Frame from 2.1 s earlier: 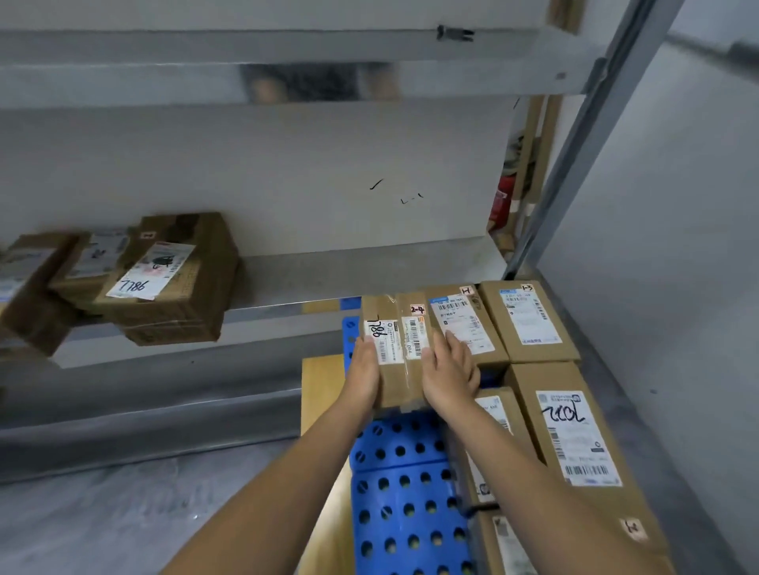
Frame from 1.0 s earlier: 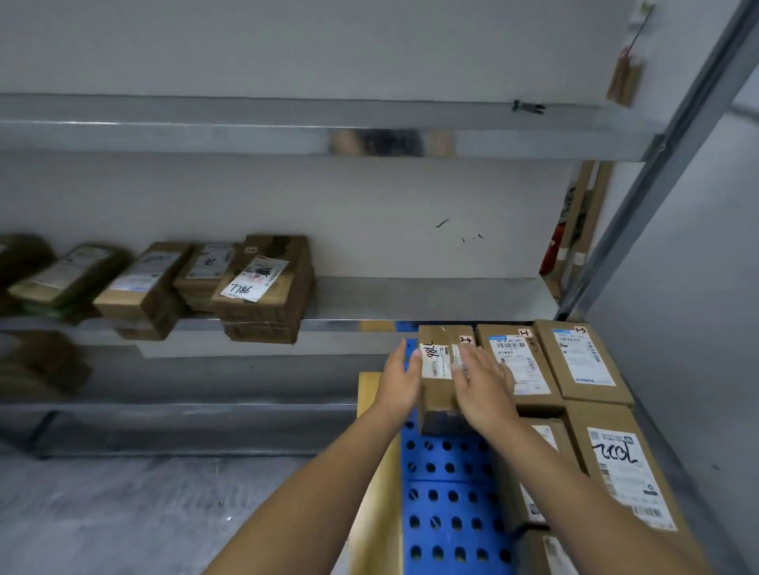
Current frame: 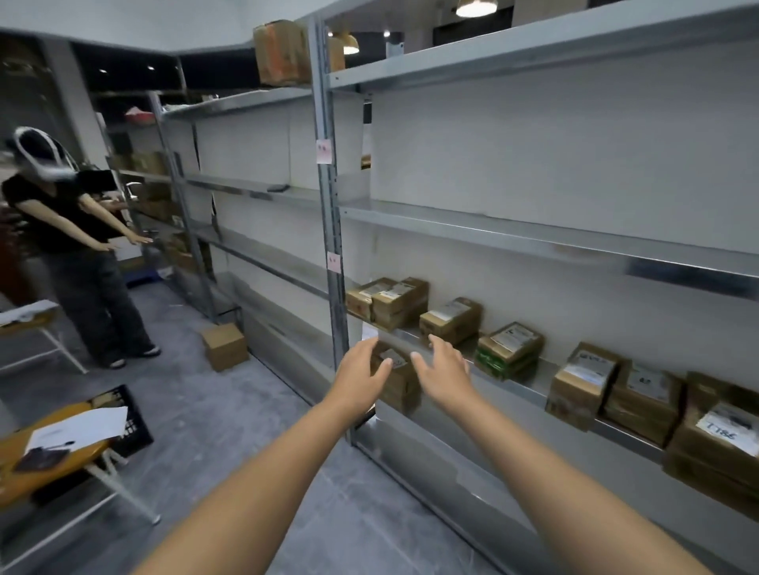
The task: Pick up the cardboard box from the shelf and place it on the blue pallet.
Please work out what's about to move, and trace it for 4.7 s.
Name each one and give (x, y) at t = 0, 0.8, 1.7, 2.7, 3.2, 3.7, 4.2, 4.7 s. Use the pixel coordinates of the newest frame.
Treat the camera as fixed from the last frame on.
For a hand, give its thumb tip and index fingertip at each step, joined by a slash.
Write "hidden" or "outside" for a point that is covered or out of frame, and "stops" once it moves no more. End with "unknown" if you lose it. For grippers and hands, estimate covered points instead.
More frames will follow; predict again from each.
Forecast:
wide cardboard box with white label: (369, 298) (369, 298) (374, 290) (353, 275) (375, 288) (553, 451) outside hidden
left hand: (390, 360)/(382, 342) (351, 284)/(349, 279) (364, 284)/(369, 284) (339, 270)/(345, 268) (358, 285)/(369, 284) (522, 416)/(546, 419) outside outside
right hand: (413, 350)/(431, 334) (357, 284)/(366, 280) (373, 288)/(389, 284) (358, 273)/(376, 275) (385, 291)/(404, 291) (564, 459)/(611, 474) outside unknown

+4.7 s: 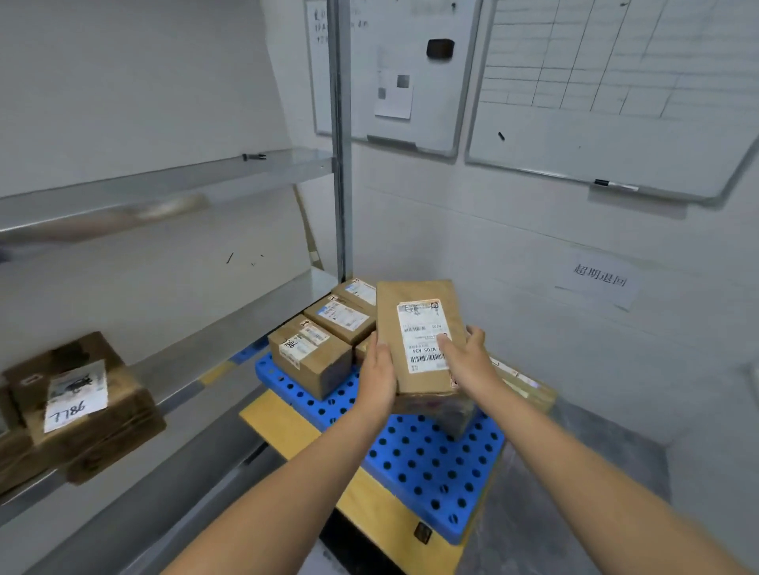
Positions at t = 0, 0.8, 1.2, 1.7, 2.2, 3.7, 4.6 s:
wide cardboard box with white label: (421, 341) (441, 288) (393, 272) (374, 278) (377, 276) hidden hidden
left hand: (381, 336)/(382, 327) (423, 292)/(414, 288) (379, 273)/(364, 275) (359, 279)/(345, 286) (367, 276)/(348, 280) unknown
right hand: (440, 334)/(463, 327) (459, 281)/(451, 274) (406, 261)/(404, 258) (388, 267)/(380, 264) (391, 260)/(385, 253) unknown

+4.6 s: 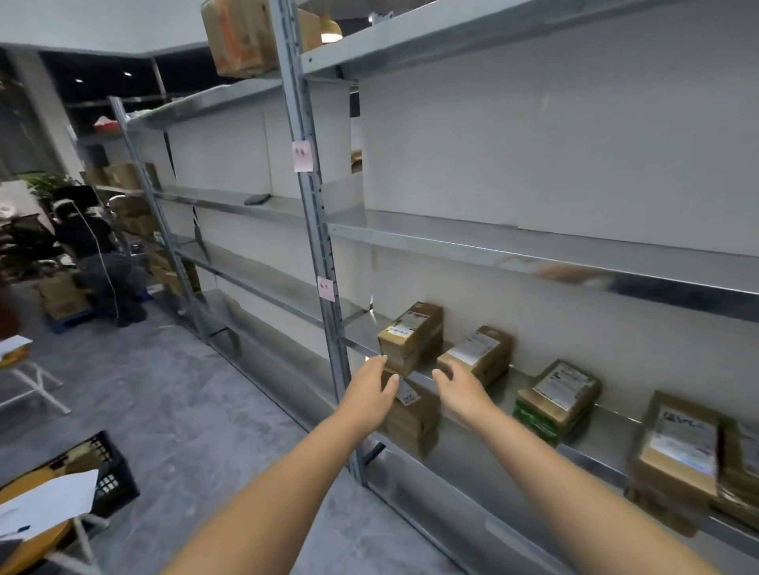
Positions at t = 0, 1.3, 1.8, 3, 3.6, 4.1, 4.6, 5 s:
narrow cardboard box with yellow-edged label: (410, 336) (403, 328) (413, 353) hidden hidden hidden hidden hidden
left hand: (399, 374)/(393, 357) (393, 317)/(407, 330) (405, 333)/(420, 345) unknown
right hand: (434, 366)/(444, 359) (418, 318)/(410, 326) (440, 343)/(433, 344) unknown

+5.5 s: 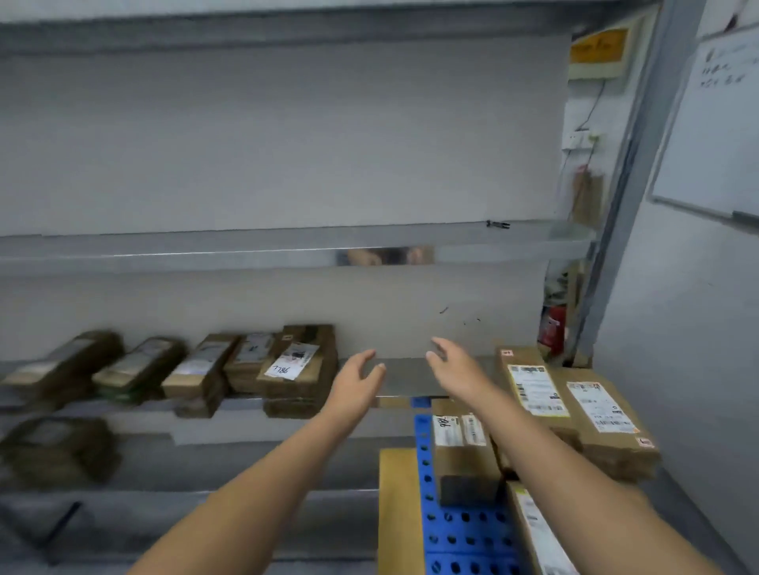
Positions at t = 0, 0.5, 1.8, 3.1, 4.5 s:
long cardboard box with large white label: (65, 366) (65, 366) (65, 366) (43, 362) outside
left hand: (383, 368)/(375, 352) outside outside (27, 348)/(47, 352) outside
right hand: (428, 354)/(432, 338) outside/(3, 400) (62, 347)/(87, 340) (55, 342)/(67, 351) outside

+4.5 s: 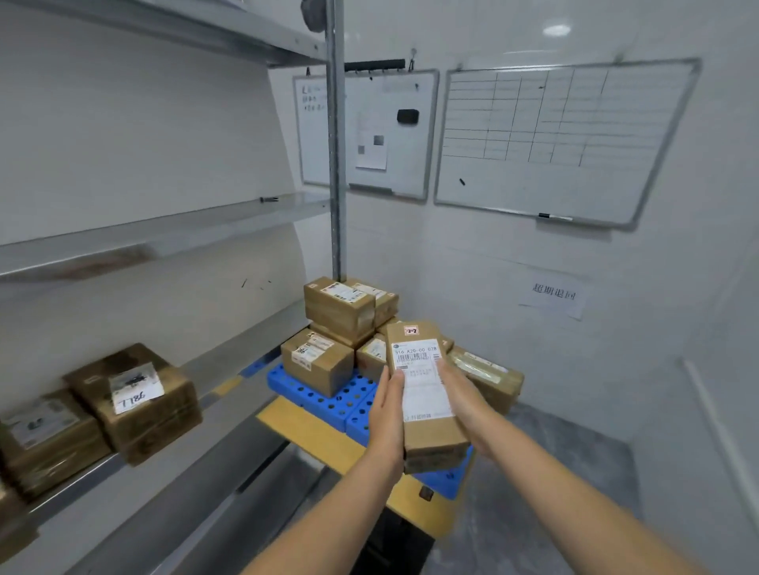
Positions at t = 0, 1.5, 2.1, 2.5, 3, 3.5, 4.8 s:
long cardboard box with large white label: (423, 391) (418, 321) (413, 324) stops
left hand: (403, 371)/(400, 365) (414, 305)/(405, 305) (410, 305)/(396, 311) (388, 298)/(368, 292) (255, 446)/(199, 446) outside outside
right hand: (438, 361)/(423, 365) (421, 297)/(412, 304) (417, 297)/(411, 302) (388, 284)/(375, 280) (242, 417)/(209, 400) (32, 572)/(12, 540) outside

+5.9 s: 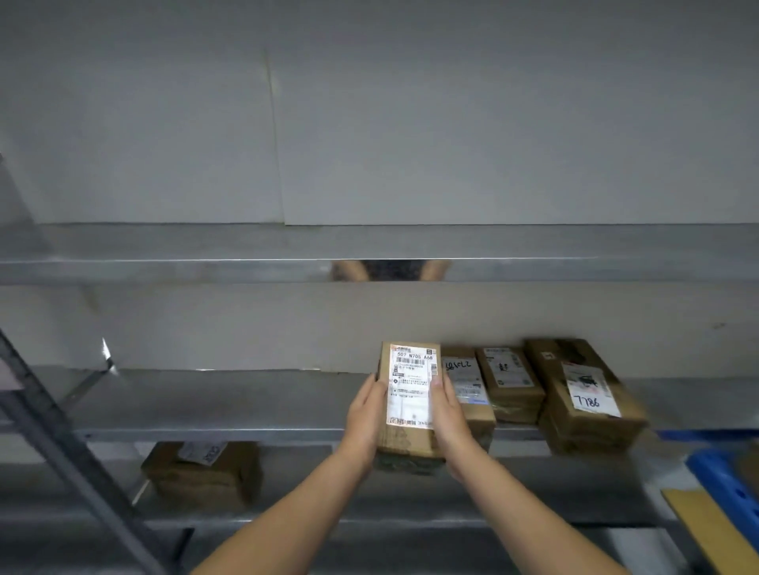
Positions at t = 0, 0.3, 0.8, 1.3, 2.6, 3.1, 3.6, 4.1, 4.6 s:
cardboard box with green tape: (409, 401) (603, 491) outside outside outside outside outside outside hidden
left hand: (389, 385)/(405, 380) (570, 463)/(578, 451) outside outside outside outside outside outside outside/(582, 528)
right hand: (435, 378)/(432, 369) (650, 465)/(630, 433) outside outside outside outside outside outside (700, 524)/(659, 478)

